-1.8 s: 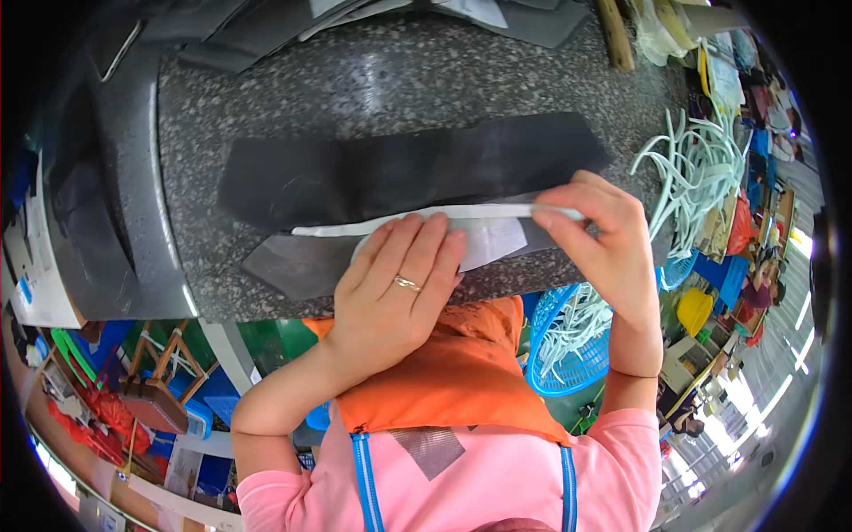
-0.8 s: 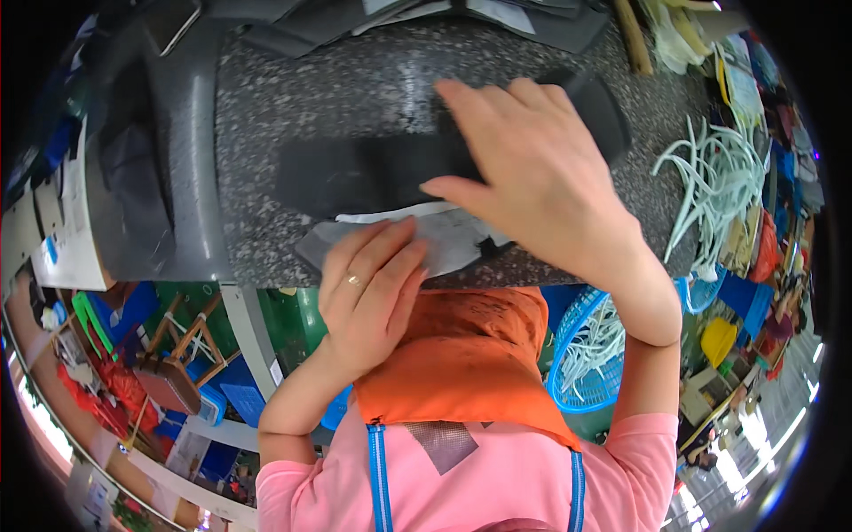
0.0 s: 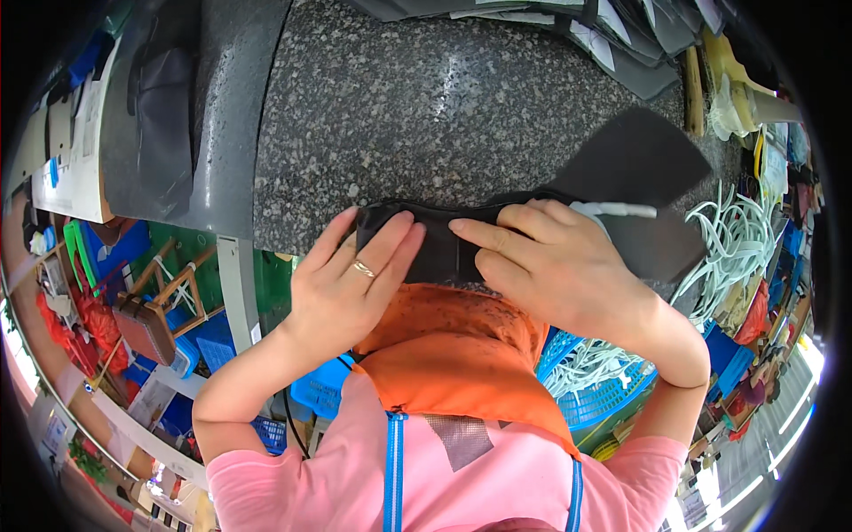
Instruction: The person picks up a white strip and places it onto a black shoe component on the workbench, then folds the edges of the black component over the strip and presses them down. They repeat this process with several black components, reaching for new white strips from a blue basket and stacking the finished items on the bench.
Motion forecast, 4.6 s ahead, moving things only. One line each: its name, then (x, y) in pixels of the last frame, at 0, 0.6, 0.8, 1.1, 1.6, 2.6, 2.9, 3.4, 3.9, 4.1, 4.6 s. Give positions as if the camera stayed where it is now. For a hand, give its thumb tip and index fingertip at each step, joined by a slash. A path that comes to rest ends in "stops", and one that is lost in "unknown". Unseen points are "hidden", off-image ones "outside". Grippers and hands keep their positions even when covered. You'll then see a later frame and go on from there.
black shoe component: (466, 239) (526, 224) (519, 212) (503, 205) (503, 197) (492, 215) (505, 219) (506, 220) (494, 211) stops
white strip: (606, 209) (614, 185) hidden hidden hidden hidden hidden hidden hidden hidden hidden
left hand: (379, 270)/(403, 233) (532, 257)/(544, 218) (536, 239)/(560, 215) (524, 258)/(546, 229) (545, 242)/(562, 221) (496, 278)/(515, 250) (484, 280)/(512, 255) (467, 281)/(506, 247) (476, 279)/(491, 255) (476, 284)/(504, 258) (468, 258)/(519, 231)
right hand: (506, 284)/(499, 265) (607, 252)/(606, 204) (601, 252)/(603, 203) (596, 229)/(610, 192) (626, 202)/(642, 170) (542, 259)/(547, 251) (550, 278)/(549, 262) (572, 283)/(572, 260) (543, 274)/(535, 254) (539, 273)/(536, 257) (554, 276)/(564, 258)

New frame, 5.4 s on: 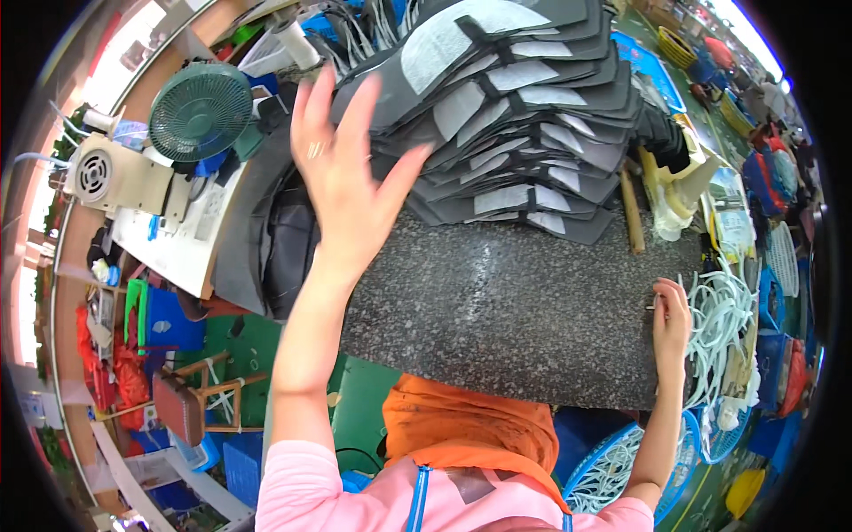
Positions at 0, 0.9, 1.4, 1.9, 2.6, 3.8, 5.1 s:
black shoe component: (446, 47) (446, 47) (446, 47) (494, 323) (506, 318) (472, 338) (518, 349)
white strip: hidden (539, 386) (482, 358) (488, 347) (501, 354) (563, 366) hidden
left hand: (412, 146)/(357, 82) (483, 402)/(483, 386) (429, 371)/(434, 333) (449, 382)/(445, 338) (498, 401)/(515, 361) (438, 385)/(443, 369) (507, 397)/(526, 383)
right hand: (663, 306)/(659, 286) (511, 402)/(518, 390) (514, 369)/(525, 369) (522, 346)/(532, 346) (571, 362)/(576, 361) (505, 408)/(491, 388) (567, 398)/(574, 363)

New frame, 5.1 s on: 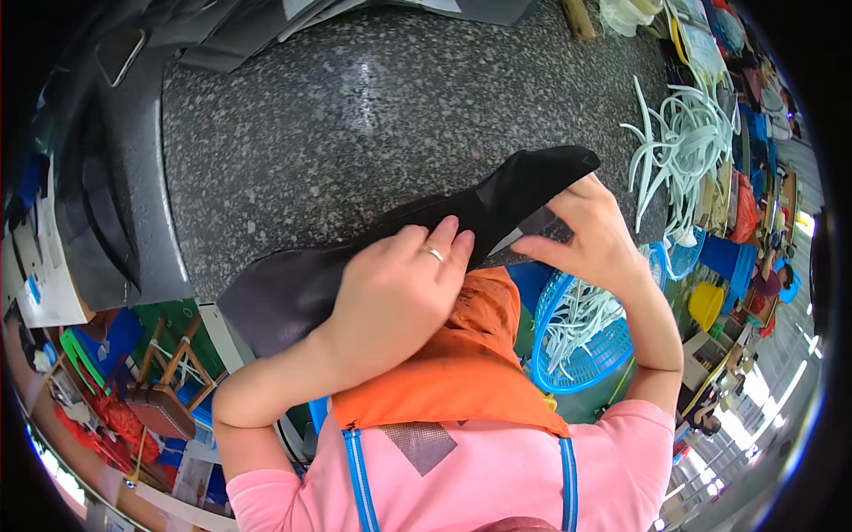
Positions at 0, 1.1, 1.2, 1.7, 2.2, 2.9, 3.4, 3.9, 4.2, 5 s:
black shoe component: (426, 226) (437, 236) (423, 232) (424, 229) (426, 233) (395, 216) (88, 182) (62, 202) stops
left hand: (436, 267)/(457, 240) (397, 263)/(409, 239) (395, 255)/(398, 240) (394, 294)/(412, 262) (404, 289)/(415, 262) (409, 276)/(384, 188) (96, 210)/(54, 202) unknown
right hand: (521, 246)/(521, 196) (479, 256)/(489, 210) (450, 263)/(447, 241) (444, 263)/(442, 255) (453, 279)/(456, 272) (463, 259)/(460, 241) (400, 253)/(404, 245) (446, 230)/(451, 223) (455, 239)/(460, 231) (620, 105)/(629, 110)

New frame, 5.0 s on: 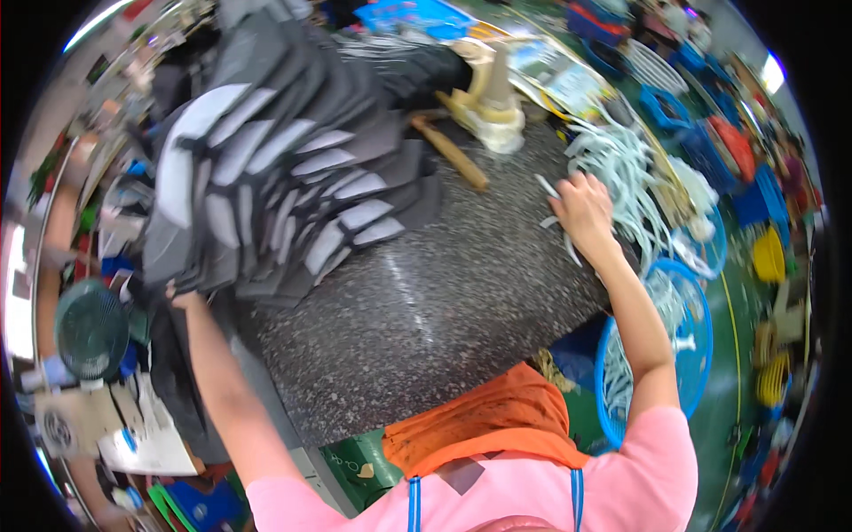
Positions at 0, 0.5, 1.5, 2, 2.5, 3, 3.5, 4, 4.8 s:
black shoe component: (200, 126) (200, 126) (403, 311) (407, 349) (411, 352) (410, 352) (421, 353) (406, 352) (410, 345)
white strip: (556, 197) (659, 154) (579, 253) (418, 383) (407, 372) (413, 360) (433, 357) (380, 378) (389, 369)
left hand: (193, 269)/(178, 278) (153, 204)/(123, 204) (429, 359)/(429, 331) (380, 400)/(377, 397) (352, 389)/(328, 377) (416, 407)/(397, 374) (462, 397)/(445, 350) (449, 389)/(442, 374) (459, 373)/(443, 364)
right hand: (556, 201)/(564, 198) (674, 153)/(662, 143) (575, 228)/(578, 226) (442, 382)/(449, 367) (436, 370)/(448, 360) (445, 340)/(464, 333) (486, 323)/(506, 315) (406, 371)/(382, 350) (364, 353)/(360, 347)

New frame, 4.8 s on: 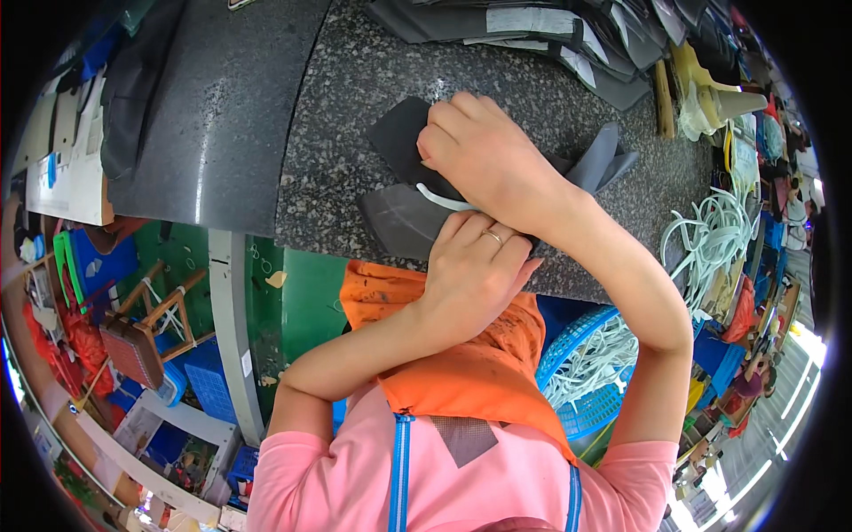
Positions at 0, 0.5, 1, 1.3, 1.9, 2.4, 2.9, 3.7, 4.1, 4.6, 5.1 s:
black shoe component: (493, 193) (510, 209) (470, 246) (487, 236) (512, 233) (516, 231) (515, 229) (513, 236) (509, 231) (525, 222) (434, 161)
white strip: (446, 201) (518, 219) (560, 222) (586, 224) (600, 219) hidden hidden hidden hidden hidden hidden
left hand: (524, 263)/(524, 244) (459, 275)/(470, 244) (413, 276)/(427, 259) (383, 247)/(401, 227) (476, 303)/(489, 219) (526, 254)/(547, 231) (536, 248)/(545, 237) (493, 276)/(500, 246) (478, 279)/(507, 256) (500, 264)/(539, 238) (388, 196)/(371, 152)
right hand: (435, 162)/(437, 152) (503, 313)/(501, 280) (491, 292)/(480, 273) (480, 288)/(480, 274) (522, 311)/(524, 275) (577, 260)/(584, 218) (594, 214)/(602, 196) (536, 245)/(537, 244) (531, 264)/(535, 261) (526, 278)/(534, 252) (535, 252)/(517, 226)

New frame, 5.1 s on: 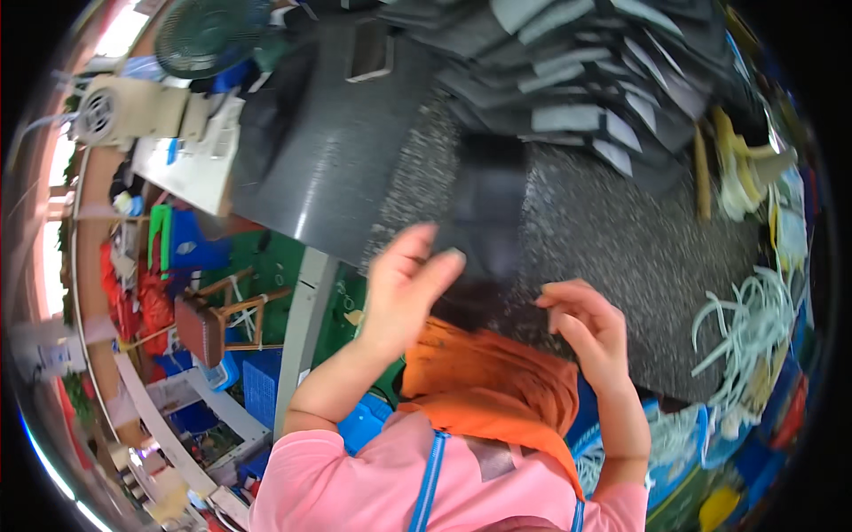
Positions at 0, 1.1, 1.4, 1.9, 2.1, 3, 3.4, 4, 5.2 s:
black shoe component: (482, 233) hidden hidden (277, 125) stops
black shoe component: hidden outside (512, 40) (530, 279) (530, 279) (521, 285) (532, 284) (519, 278) (531, 316)
white strip: hidden (691, 307) (758, 288) (514, 332) (501, 296) (522, 298) (539, 300) (534, 293) (625, 307)
left hand: (441, 254)/(435, 220) outside unknown
right hand: (556, 317)/(544, 293) (713, 303)/(711, 285) (753, 292)/(748, 277) (532, 345)/(546, 339) (541, 317)/(553, 314) (574, 314)/(587, 319) (598, 311)/(614, 322) (594, 291)/(619, 257) (522, 352)/(523, 334)

